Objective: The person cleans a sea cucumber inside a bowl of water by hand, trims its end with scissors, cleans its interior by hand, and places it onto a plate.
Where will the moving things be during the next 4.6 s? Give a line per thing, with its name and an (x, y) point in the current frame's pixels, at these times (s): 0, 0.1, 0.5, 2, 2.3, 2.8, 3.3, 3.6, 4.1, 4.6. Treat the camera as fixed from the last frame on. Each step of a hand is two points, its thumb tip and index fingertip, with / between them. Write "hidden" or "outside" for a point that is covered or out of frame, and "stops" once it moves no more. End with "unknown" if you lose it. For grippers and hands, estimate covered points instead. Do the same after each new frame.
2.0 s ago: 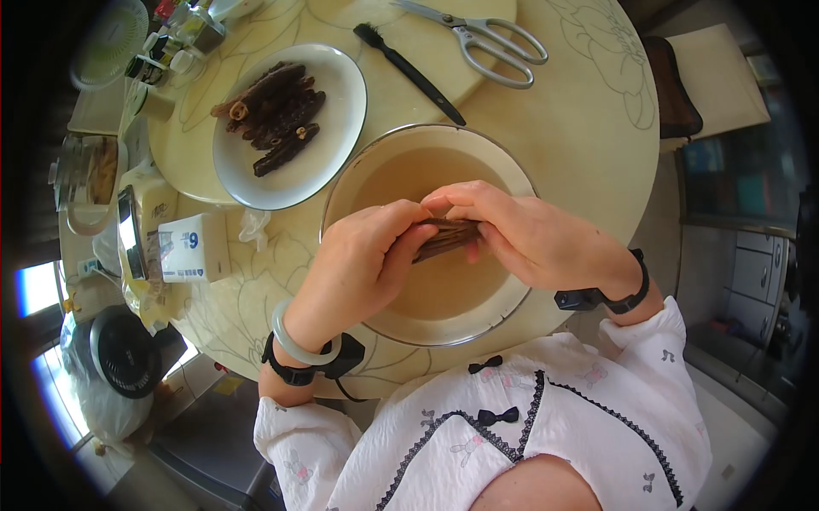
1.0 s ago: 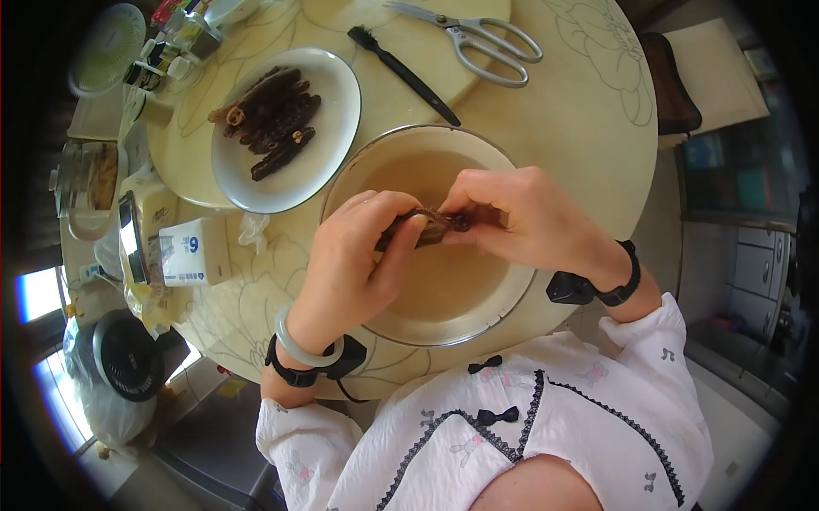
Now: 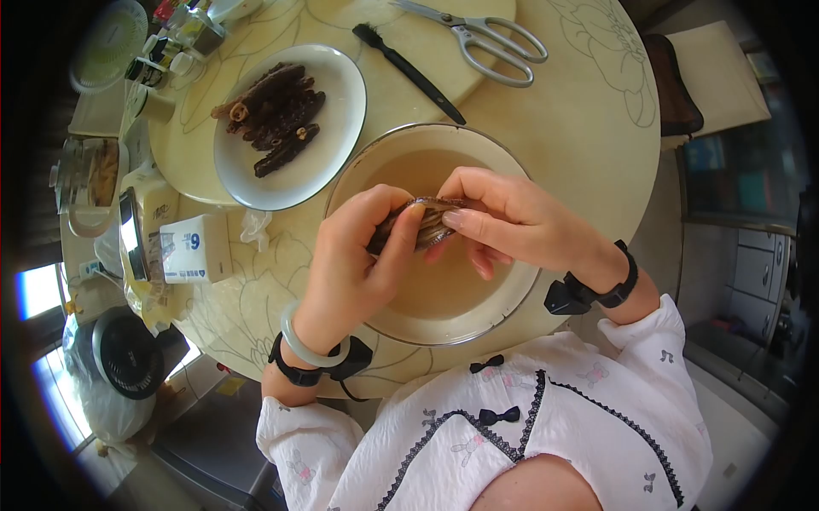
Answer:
dark brown sea cucumber: (424, 222) (426, 223) (432, 223) (432, 221) (434, 219) (437, 231) (444, 238) (447, 231) (427, 210) (435, 223)
left hand: (412, 210)/(411, 207) (417, 218)/(414, 211) (421, 216)/(419, 212) (418, 215)/(416, 212) (419, 212)/(420, 210) (421, 233)/(426, 219) (428, 230)/(434, 219) (424, 225)/(428, 213) (415, 214)/(415, 198) (421, 231)/(429, 207)
right hand: (451, 209)/(444, 222) (449, 208)/(443, 222) (453, 202)/(443, 220) (460, 210)/(449, 213) (474, 197)/(450, 211) (473, 233)/(461, 210) (462, 232)/(454, 217) (482, 218)/(459, 207) (483, 212)/(462, 180) (449, 228)/(452, 210)

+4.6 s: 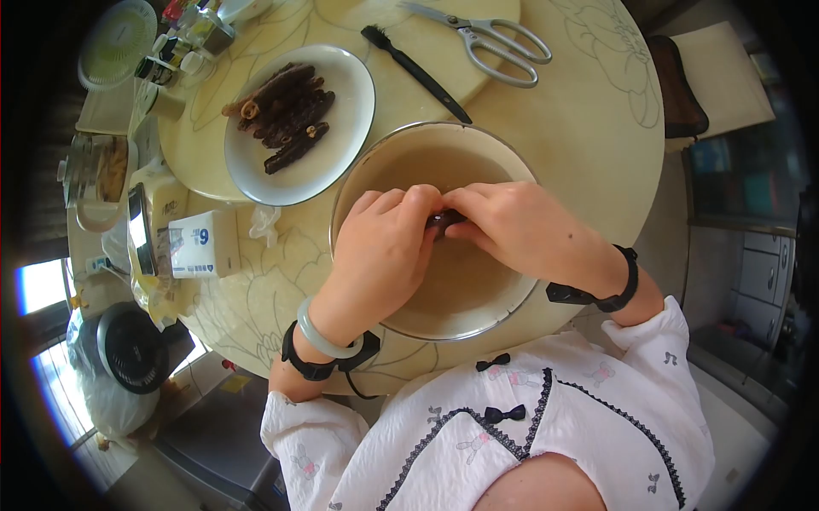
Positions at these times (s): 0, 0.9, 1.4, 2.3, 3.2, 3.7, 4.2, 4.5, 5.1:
left hand: (428, 227)/(436, 204) (418, 220)/(409, 199) (427, 234)/(419, 209) (421, 217)/(397, 196) (433, 230)/(416, 204) (429, 225)/(407, 202) (425, 224)/(425, 209) (427, 218)/(426, 212) (423, 224)/(405, 202)
right hand: (456, 224)/(459, 207) (483, 184)/(466, 175) (464, 236)/(463, 215) (484, 204)/(457, 184) (465, 225)/(459, 213) (480, 216)/(451, 200) (495, 222)/(470, 202) (478, 218)/(471, 204) (475, 209)/(452, 198)

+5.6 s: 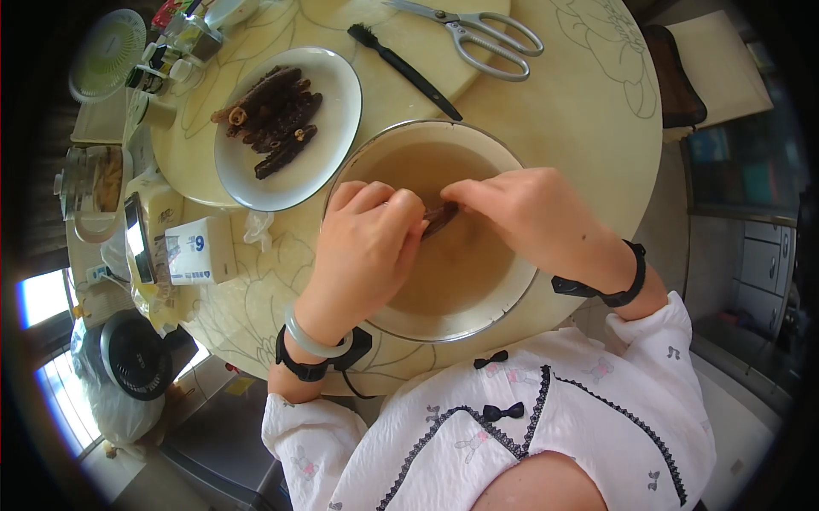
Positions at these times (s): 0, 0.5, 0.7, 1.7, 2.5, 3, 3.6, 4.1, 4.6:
dark brown sea cucumber: (435, 220) (427, 209) (432, 197) (449, 202) (418, 221) (302, 150) (305, 162) stops
left hand: (417, 217)/(412, 214) (417, 216)/(399, 199) (413, 213)/(410, 190) (392, 219)/(412, 189) (386, 247)/(389, 214) (286, 167)/(274, 138) (410, 256)/(415, 233) (414, 251)/(436, 222) (410, 263)/(419, 245)
right hand: (488, 204)/(459, 189) (453, 207)/(436, 189) (460, 184)/(440, 175) (514, 172)/(488, 174) (488, 199)/(480, 197) (467, 242)/(462, 229) (484, 215)/(481, 206) (495, 210)/(489, 202) (506, 205)/(503, 202)

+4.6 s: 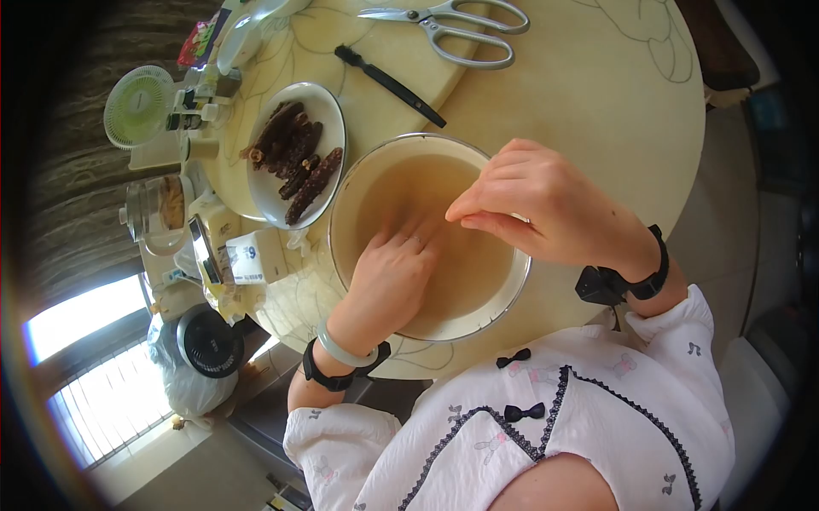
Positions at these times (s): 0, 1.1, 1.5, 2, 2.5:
left hand: (417, 266)/(428, 248) (421, 290)/(438, 270) (429, 281)/(441, 270) (408, 271)/(416, 250) (400, 282)/(400, 248)
right hand: (470, 219)/(469, 215) (481, 259)/(473, 254) (476, 267)/(470, 266) (498, 267)/(476, 253) (508, 249)/(485, 237)

